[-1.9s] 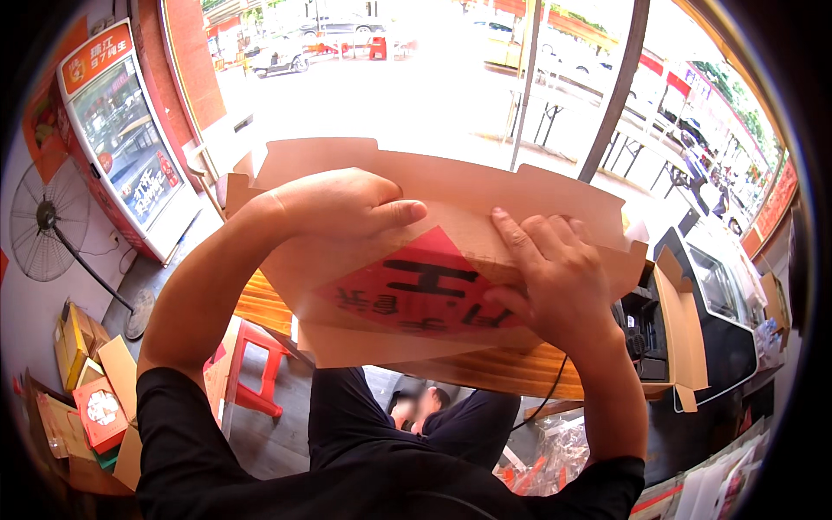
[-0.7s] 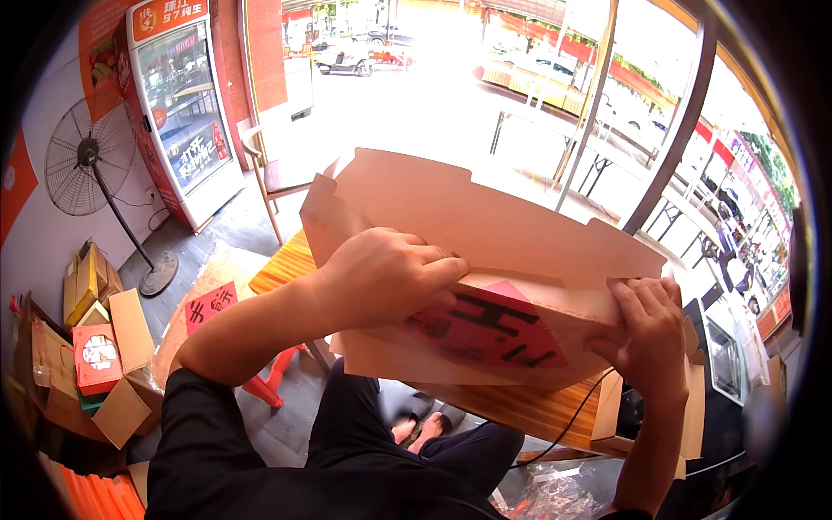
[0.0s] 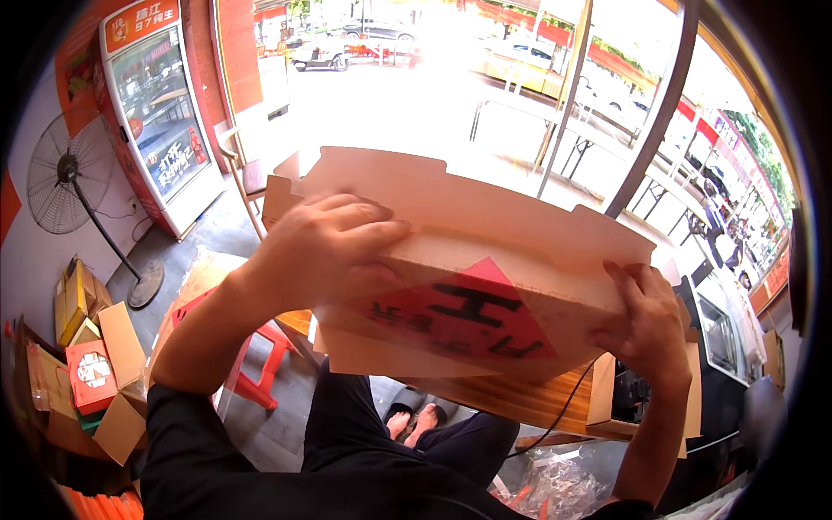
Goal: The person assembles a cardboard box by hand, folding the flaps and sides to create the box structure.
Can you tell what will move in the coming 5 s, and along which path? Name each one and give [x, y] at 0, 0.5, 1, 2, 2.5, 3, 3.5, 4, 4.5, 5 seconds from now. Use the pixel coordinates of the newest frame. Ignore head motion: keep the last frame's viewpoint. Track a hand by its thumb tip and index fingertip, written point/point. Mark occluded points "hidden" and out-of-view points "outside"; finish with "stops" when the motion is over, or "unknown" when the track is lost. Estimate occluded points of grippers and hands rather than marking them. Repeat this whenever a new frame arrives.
brown mooncake box with red labels: [458, 270] [476, 279] [470, 277] [459, 270] [473, 275] [483, 279] [485, 275] [482, 275] [483, 275] [465, 272]
left hand: [390, 280]/[411, 229] [333, 268]/[366, 209] [316, 260]/[346, 192] [329, 254]/[328, 239] [389, 280]/[373, 237] [409, 280]/[401, 249] [402, 267]/[392, 213] [271, 190]/[260, 155] [295, 200]/[304, 188] [304, 195]/[306, 199]
right hand: [601, 339]/[616, 271] [592, 340]/[604, 297] [596, 339]/[602, 296] [592, 334]/[614, 309] [591, 326]/[606, 306] [566, 327]/[577, 303] [583, 322]/[613, 280] [637, 305]/[669, 272] [642, 300]/[648, 277] [646, 296]/[643, 290]

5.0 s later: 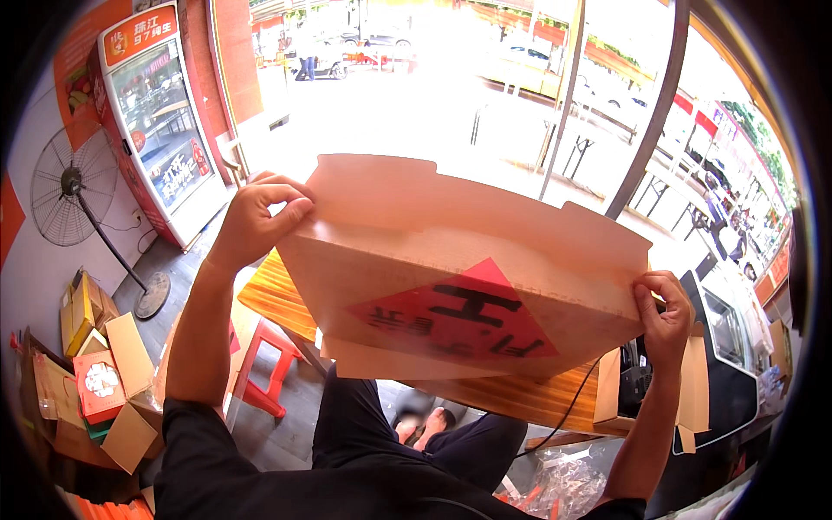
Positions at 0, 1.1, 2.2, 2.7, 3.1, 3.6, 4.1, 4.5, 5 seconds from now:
brown mooncake box with red labels: [462, 273] [466, 284] [483, 295] [485, 298] [488, 302] [475, 288] [461, 289] [461, 288] [473, 282]
left hand: [304, 205]/[305, 208] [321, 200]/[302, 198] [330, 210]/[348, 191] [344, 231]/[351, 210] [364, 260]/[351, 221] [389, 291]/[380, 227] [397, 297]/[381, 237] [389, 301]/[377, 246] [382, 290]/[381, 239]
right hand: [644, 288]/[641, 283] [638, 281]/[649, 272] [636, 298]/[640, 261] [642, 307]/[638, 272] [620, 325]/[630, 285] [577, 330]/[598, 275] [553, 328]/[570, 281] stops

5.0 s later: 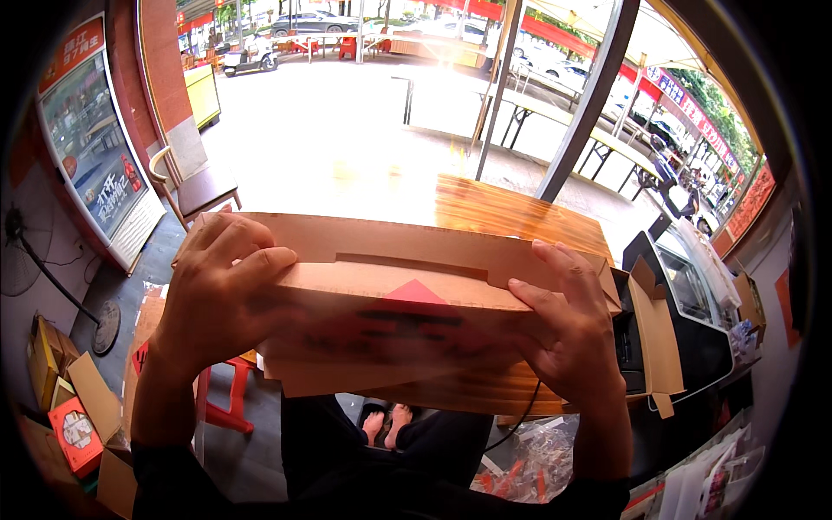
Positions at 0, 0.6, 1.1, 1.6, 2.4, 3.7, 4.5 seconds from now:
brown mooncake box with red labels: [403, 296] [400, 299] [417, 297] [418, 301] [409, 304] [387, 300] [394, 273]
left hand: [302, 316]/[289, 261] [315, 315]/[314, 240] [315, 315]/[304, 240] [319, 328]/[299, 240] [292, 315]/[287, 230] [242, 301]/[231, 194] [210, 278]/[189, 228]
right hand: [510, 334]/[522, 288] [528, 333]/[545, 294] [547, 335]/[563, 286] [562, 339]/[583, 271] [558, 339]/[593, 272] [559, 353]/[598, 270] [581, 321]/[613, 272]

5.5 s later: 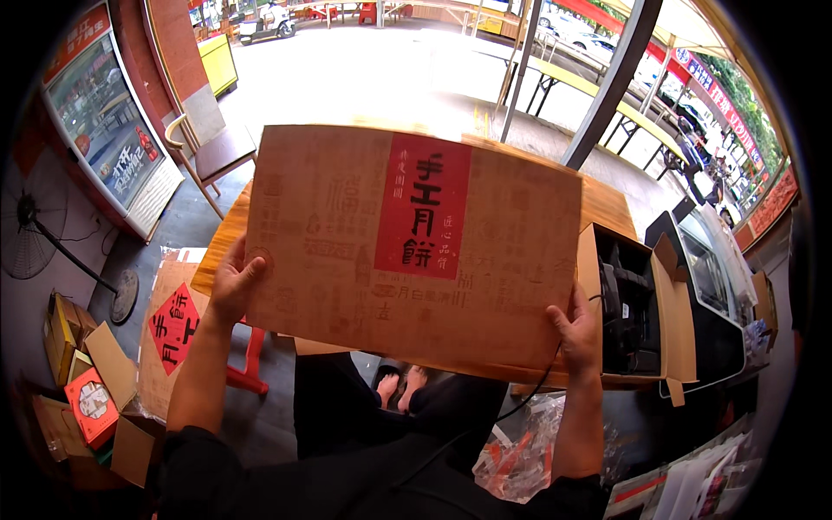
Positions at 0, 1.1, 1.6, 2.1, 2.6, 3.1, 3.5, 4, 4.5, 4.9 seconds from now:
brown mooncake box with red labels: [413, 247] [257, 162] [218, 186] [225, 191] [224, 189] [228, 187] [229, 179] [235, 186] [226, 183] [228, 186]
die-cut cardboard insert sheet: [325, 347] [325, 347] [390, 269] [397, 248] [425, 281] [402, 280] [407, 253] [408, 218] [407, 196] [442, 178]
stack of brown and white die-cut sheets: hidden hidden hidden [393, 291] [393, 291] [393, 291] [412, 241] [405, 227] [405, 207] [434, 179]
left hand: [261, 262]/[265, 230] [199, 247]/[172, 234] [204, 258]/[172, 259] [213, 260]/[174, 255] [212, 259]/[176, 254] [210, 263]/[177, 255] [211, 260]/[178, 252] [217, 265]/[182, 256] [210, 264]/[180, 256] [207, 272]/[178, 268]
right hand: [549, 306]/[561, 271] [467, 335]/[485, 286] [458, 327]/[460, 303] [535, 276]/[526, 265] [540, 280]/[535, 268] [487, 302]/[469, 282] [509, 256]/[501, 243] [529, 227]/[518, 216] [530, 221]/[522, 208] [503, 215]/[495, 206]

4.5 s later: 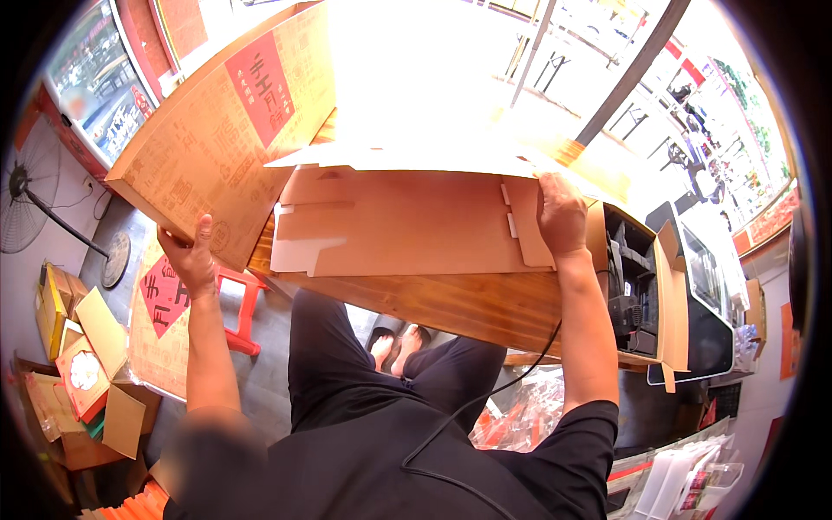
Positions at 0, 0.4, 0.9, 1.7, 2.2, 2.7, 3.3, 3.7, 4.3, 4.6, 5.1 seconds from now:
brown mooncake box with red labels: [227, 130] [229, 132] [230, 133] [241, 133] [238, 136] [235, 145] [244, 146] [246, 147] [244, 135] [249, 123] [250, 125]
die-cut cardboard insert sheet: [422, 149] [455, 137] [449, 137] [455, 132] stops
stack of brown and white die-cut sheets: [422, 159] [448, 137] stops
flat brown cardboard box blank: [410, 224] [410, 224] [410, 224] [426, 237] [421, 257] [419, 285] [419, 290] [399, 300] [399, 303] [407, 314] [477, 272]
tan ribbon handles with metal tips: hidden hidden hidden hidden [430, 266] [430, 266] [430, 266] hidden hidden hidden [460, 203]
left hand: [206, 215]/[174, 208] [203, 224]/[171, 222] [208, 229]/[173, 225] [207, 230]/[177, 222] [209, 230]/[180, 223] [210, 230]/[179, 224] [213, 228]/[183, 222] [222, 228]/[194, 216] [224, 230]/[181, 233] [220, 232]/[184, 231] [228, 225]/[193, 215]
right hand: [545, 186]/[537, 173] [514, 179]/[506, 170] [488, 176]/[500, 162] [489, 247]/[498, 237] [493, 263]/[495, 260] [498, 281]/[497, 279] [496, 296]/[496, 279] [453, 287]/[442, 290] [392, 305]/[394, 303] [401, 310]/[408, 310] [457, 197]/[452, 204]

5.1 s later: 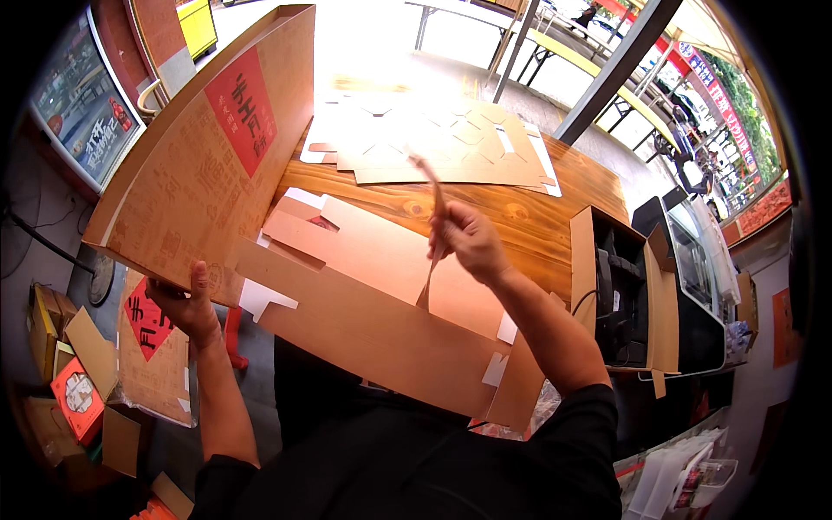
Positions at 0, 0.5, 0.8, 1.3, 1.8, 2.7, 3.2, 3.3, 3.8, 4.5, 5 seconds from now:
brown mooncake box with red labels: [211, 156] [206, 165] [209, 161] [189, 144] [401, 170] [411, 188] stops
tan ribbon handles with metal tips: [438, 227] [530, 323] [412, 433] [440, 364] [476, 339] [416, 357] [427, 348] [431, 343] [422, 329] stops
left hand: [200, 261]/[165, 250] [192, 264]/[161, 260] [191, 260]/[166, 254] [156, 263]/[119, 263] [275, 214]/[250, 181] [402, 353]/[407, 335] [420, 332]/[421, 331] [427, 326]/[426, 324] [422, 293]/[425, 285] stops
right hand: [436, 219]/[431, 225] [505, 345]/[490, 335] [422, 435]/[421, 429] [441, 374]/[440, 363] [468, 338]/[457, 339] [409, 380]/[398, 374] [425, 350]/[419, 340] [433, 338]/[436, 318] [428, 286]/[424, 285] stops

